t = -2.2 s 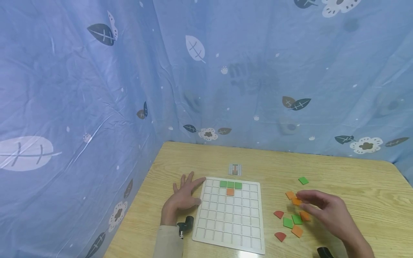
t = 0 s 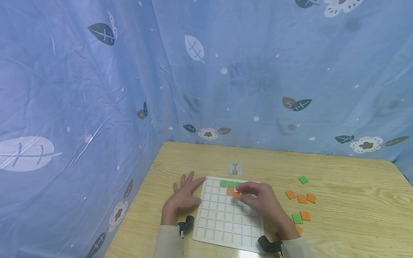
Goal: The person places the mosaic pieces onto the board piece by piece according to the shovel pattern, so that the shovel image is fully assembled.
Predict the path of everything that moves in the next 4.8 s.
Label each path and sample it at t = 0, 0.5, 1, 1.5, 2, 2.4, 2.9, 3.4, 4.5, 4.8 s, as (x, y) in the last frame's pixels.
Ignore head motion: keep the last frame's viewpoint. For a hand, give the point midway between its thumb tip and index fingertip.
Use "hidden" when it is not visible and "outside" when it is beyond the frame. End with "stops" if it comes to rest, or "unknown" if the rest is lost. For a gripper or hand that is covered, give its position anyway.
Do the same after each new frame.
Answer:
orange square tile: (237, 195) (231, 198) stops
right hand: (239, 196) (233, 198) (233, 199) (232, 200) (231, 199) (234, 198) (257, 199) (290, 200) (320, 195) (320, 195)

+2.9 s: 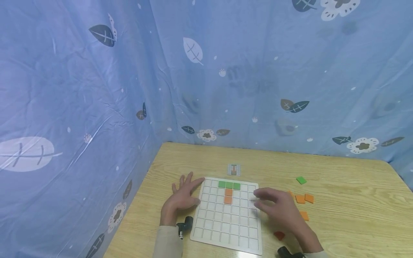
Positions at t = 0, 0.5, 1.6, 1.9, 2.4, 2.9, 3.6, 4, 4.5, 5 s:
orange square tile: (309, 198) (309, 198) (309, 198) (309, 198) (309, 198) (309, 198) (309, 197) (315, 195) (313, 190) (302, 187)
right hand: (256, 200) (288, 200) (318, 195) (318, 195) (314, 196) (312, 198) (314, 198) (320, 197) (318, 191) (308, 187)

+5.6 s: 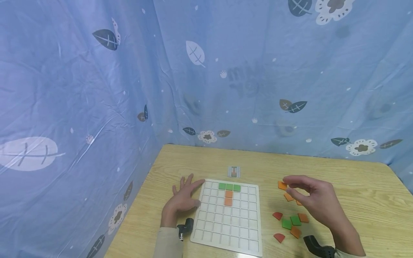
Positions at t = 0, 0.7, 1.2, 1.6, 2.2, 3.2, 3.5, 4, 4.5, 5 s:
orange square tile: (283, 186) (259, 191) (249, 194) (243, 199) (235, 206) (229, 210) stops
right hand: (287, 188) (262, 192) (252, 196) (246, 200) (237, 208) (230, 211) (229, 211) (230, 211) (244, 212) (273, 215)

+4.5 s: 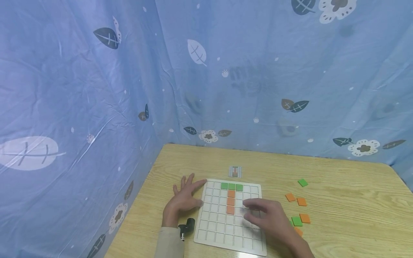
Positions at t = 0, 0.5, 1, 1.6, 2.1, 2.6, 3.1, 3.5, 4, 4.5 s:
orange square tile: (305, 218) (305, 218) (305, 218) (305, 218) (306, 218) (305, 219) (306, 217) (302, 214) (280, 212) (257, 212)
right hand: (245, 212) (274, 215) (304, 214) (311, 217) (308, 218) (308, 220) (309, 220) (305, 216) (283, 212) (259, 212)

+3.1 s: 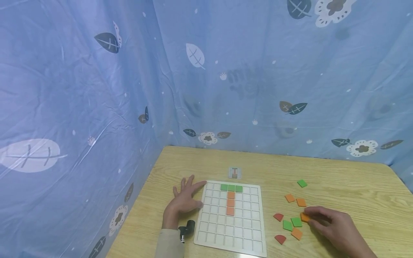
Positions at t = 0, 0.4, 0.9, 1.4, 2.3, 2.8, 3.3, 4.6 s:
orange square tile: (305, 218) (301, 215) (279, 212) (256, 212) (232, 218) stops
right hand: (308, 220) (304, 216) (282, 213) (259, 213) (233, 220) (232, 222) (229, 223) (280, 211)

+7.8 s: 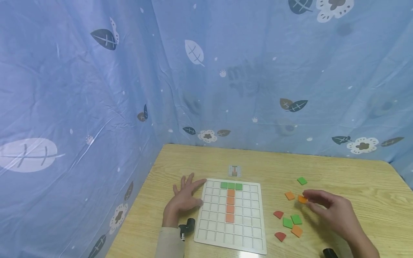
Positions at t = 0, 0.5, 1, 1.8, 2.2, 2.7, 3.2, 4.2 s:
orange square tile: (303, 199) (284, 199) (262, 208) (241, 216) (238, 217) stops
right hand: (306, 200) (288, 201) (265, 209) (243, 219) (240, 219) (239, 220) (239, 220) (276, 227)

